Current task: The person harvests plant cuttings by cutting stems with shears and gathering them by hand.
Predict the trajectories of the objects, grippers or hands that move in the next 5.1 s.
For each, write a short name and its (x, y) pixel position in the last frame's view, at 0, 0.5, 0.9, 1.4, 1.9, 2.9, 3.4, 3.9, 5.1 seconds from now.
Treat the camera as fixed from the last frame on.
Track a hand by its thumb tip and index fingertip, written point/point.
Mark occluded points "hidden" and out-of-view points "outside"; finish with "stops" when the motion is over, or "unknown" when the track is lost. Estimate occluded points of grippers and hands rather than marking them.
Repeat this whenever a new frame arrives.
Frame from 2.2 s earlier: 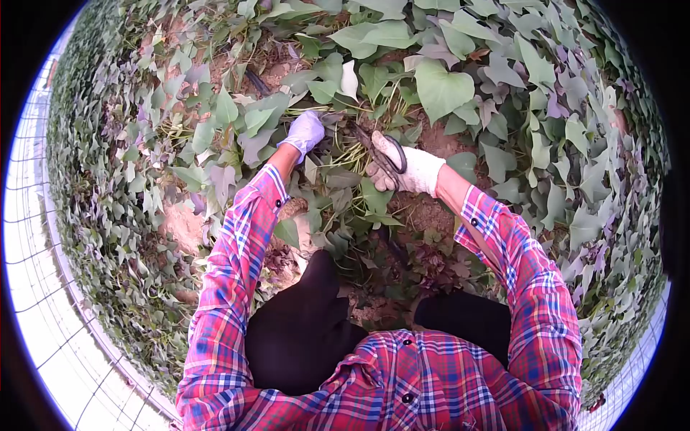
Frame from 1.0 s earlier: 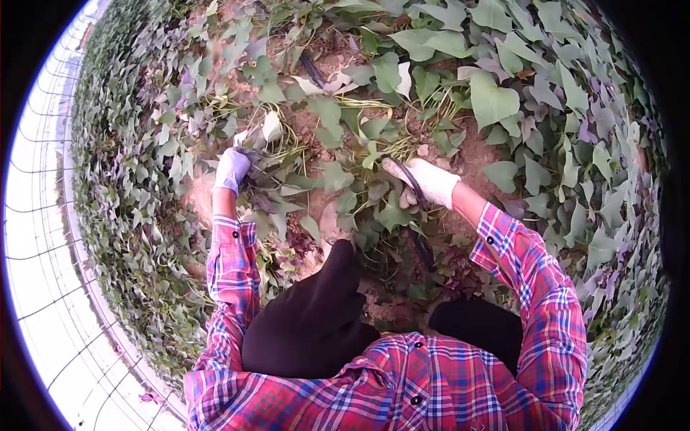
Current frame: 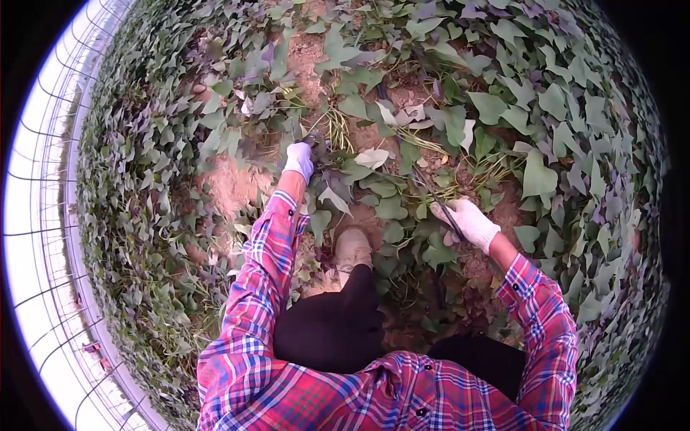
dark metal shears: (436, 200) (360, 112) (341, 117) (344, 119) (355, 112) (352, 121) (352, 132) (370, 102) (351, 118)
bunch of leafy vine cuttings: (323, 162) (332, 146) (324, 146) (329, 148) (281, 155) (326, 155) (328, 154) (272, 140) (316, 142)
left hand: (314, 132)/(313, 129) (329, 120)/(326, 121) (326, 124)/(321, 121) (329, 123)/(324, 117) (256, 142)/(256, 136) (321, 132)/(322, 129) (320, 128)/(318, 127) (270, 119)/(268, 116) (323, 125)/(317, 121)
right hand: (432, 207)/(440, 224) (360, 117)/(379, 136) (342, 111)/(355, 137) (340, 121)/(373, 125) (349, 117)/(371, 130) (344, 122)/(369, 138) (348, 126)/(366, 124) (362, 98)/(370, 117) (348, 119)/(363, 139)

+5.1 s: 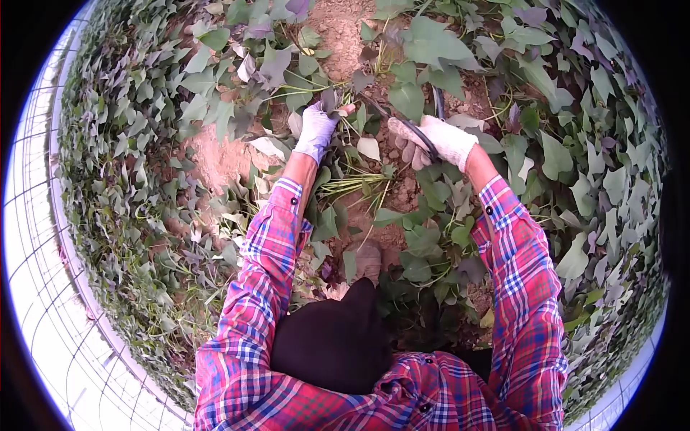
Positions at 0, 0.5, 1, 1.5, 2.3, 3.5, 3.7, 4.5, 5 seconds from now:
dark metal shears: (396, 119) (391, 121) (387, 127) (525, 230) (537, 343) (557, 366) (525, 346) (480, 325) hidden
bunch of leafy vine cuttings: (336, 129) (336, 128) (336, 129) (277, 108) (538, 317) (545, 287) (521, 261) (544, 275) (506, 271)
left hand: (351, 110)/(343, 101) (351, 110)/(342, 103) (356, 116)/(342, 108) (264, 83)/(267, 79) (536, 323)/(553, 310) (562, 285)/(562, 281) (531, 253)/(541, 248) (554, 274)/(554, 268) (519, 266)/(526, 258)
right hand: (395, 122)/(404, 148) (389, 125)/(400, 145) (381, 134)/(394, 152) (524, 234)/(520, 245) (538, 345)/(526, 347) (556, 374)/(543, 366) (528, 351)/(512, 350) (478, 332)/(478, 327) (498, 348)/(490, 340)

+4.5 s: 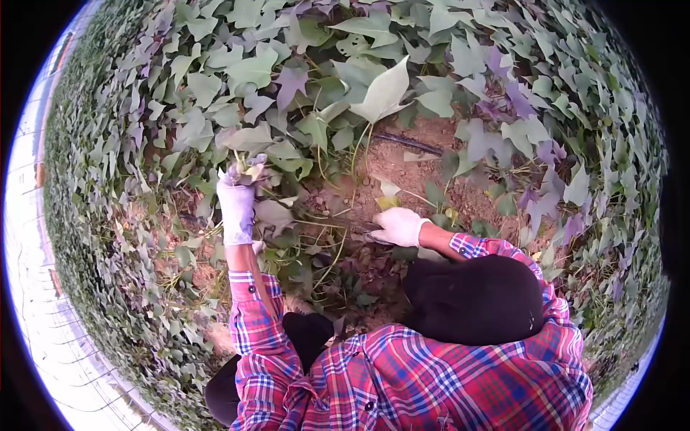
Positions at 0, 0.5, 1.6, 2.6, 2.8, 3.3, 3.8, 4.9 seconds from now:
dark metal shears: (369, 228) hidden (392, 170) (408, 141) (405, 141) (392, 141) (404, 148) (338, 135)
bunch of leafy vine cuttings: (257, 189) (329, 181) (347, 187) (294, 209) (297, 205) (299, 198) (301, 198) (317, 197)
left hand: (260, 173)/(260, 168) (325, 165)/(323, 153) (343, 166)/(340, 163) (281, 192)/(279, 183) (292, 190)/(289, 178) (292, 181)/(297, 175) (298, 186)/(297, 175) (301, 187)/(302, 168)
right hand: (372, 235)/(381, 227) (409, 209)/(409, 211) (385, 166)/(388, 186) (417, 135)/(409, 161) (408, 146)/(417, 171) (397, 135)/(408, 165) (395, 152)/(403, 166) (343, 166)/(336, 153)

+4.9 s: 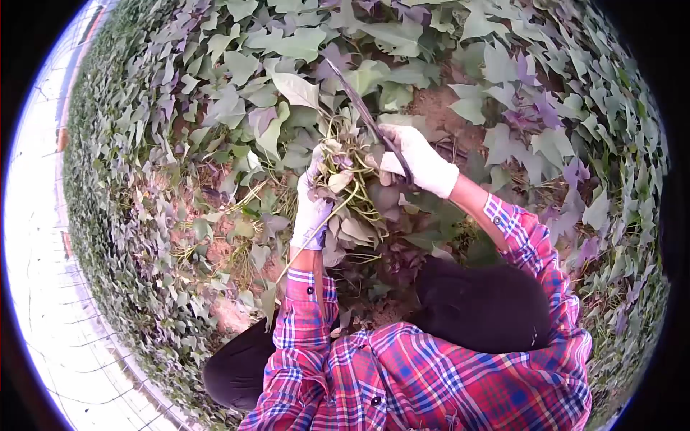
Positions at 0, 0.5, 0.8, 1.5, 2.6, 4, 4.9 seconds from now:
dark metal shears: (372, 125) (357, 193) (403, 180) (489, 218) (483, 202) (456, 175) (501, 175)
bunch of leafy vine cuttings: (345, 183) (343, 223) (292, 233) (307, 232) (333, 216) (345, 213) (440, 197)
left hand: (330, 172)/(333, 154) (333, 219)/(334, 213) (243, 240)/(258, 226) (300, 229)/(294, 220) (328, 215)/(323, 210) (350, 209)/(346, 202) (451, 202)/(460, 181)
right hand: (374, 155)/(368, 142) (346, 222)/(338, 209) (394, 190)/(381, 193) (505, 208)/(479, 219) (490, 185)/(471, 197) (470, 182)/(471, 177) (503, 175)/(482, 180)

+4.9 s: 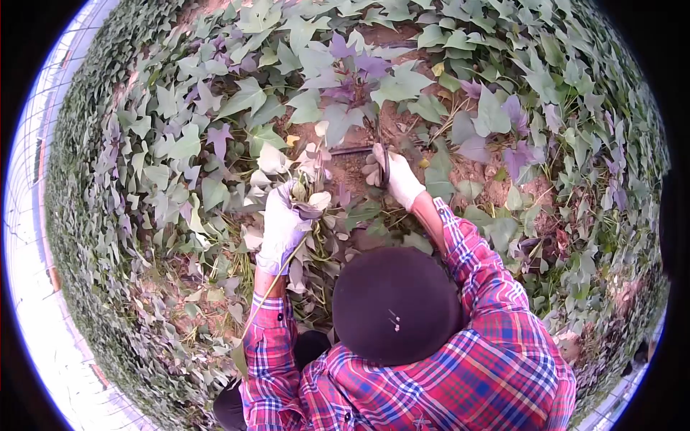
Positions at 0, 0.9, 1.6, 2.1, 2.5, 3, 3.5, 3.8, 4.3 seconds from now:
dark metal shears: (382, 149) (378, 149) (376, 152) (379, 155) (361, 114) (198, 166) (151, 379) (252, 371) (272, 380)
bunch of leafy vine cuttings: (305, 205) (309, 180) (324, 178) (333, 184) (313, 173) (230, 273) (251, 385) (325, 394) (327, 392)
left hand: (318, 203)/(317, 182) (321, 150)/(316, 142) (329, 141)/(326, 139) (334, 148)/(329, 149) (326, 169)/(316, 159) (221, 271)/(223, 249) (228, 396)/(206, 365) (295, 399)/(295, 380) (357, 407)/(361, 384)
right hand: (379, 147)/(370, 163) (391, 144)/(371, 171) (380, 149)/(371, 175) (380, 157)/(379, 180) (350, 148)/(350, 140) (226, 215)/(227, 194) (204, 388)/(204, 377) (285, 385)/(295, 378) (299, 394)/(306, 384)

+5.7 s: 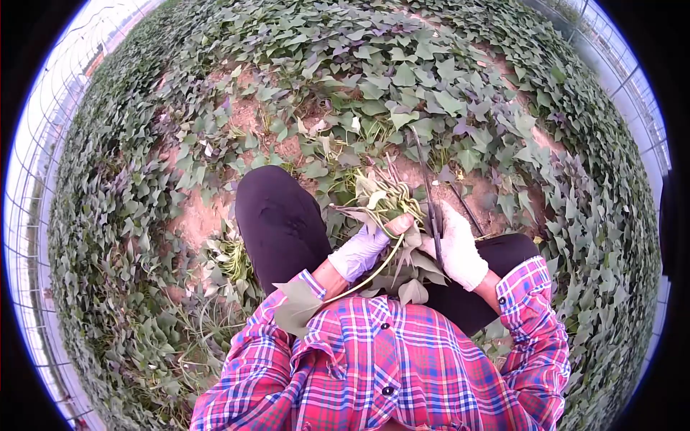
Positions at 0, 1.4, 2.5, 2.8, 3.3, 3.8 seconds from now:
dark metal shears: (431, 205) (466, 224) (488, 231) (519, 210) (548, 170) (491, 142)
bunch of leafy vine cuttings: (390, 215) (415, 259) (425, 247) (447, 228) (132, 163) (224, 248)
left hand: (409, 215)/(411, 214) (406, 260)/(418, 236) (442, 299)/(440, 270) (449, 278)/(420, 251) (158, 164)/(144, 152) (227, 253)/(227, 243)
right hand: (417, 241)/(425, 213) (434, 244)/(438, 227) (451, 239)/(465, 218) (488, 225)/(484, 193) (539, 171)/(517, 155) (482, 142)/(471, 142)

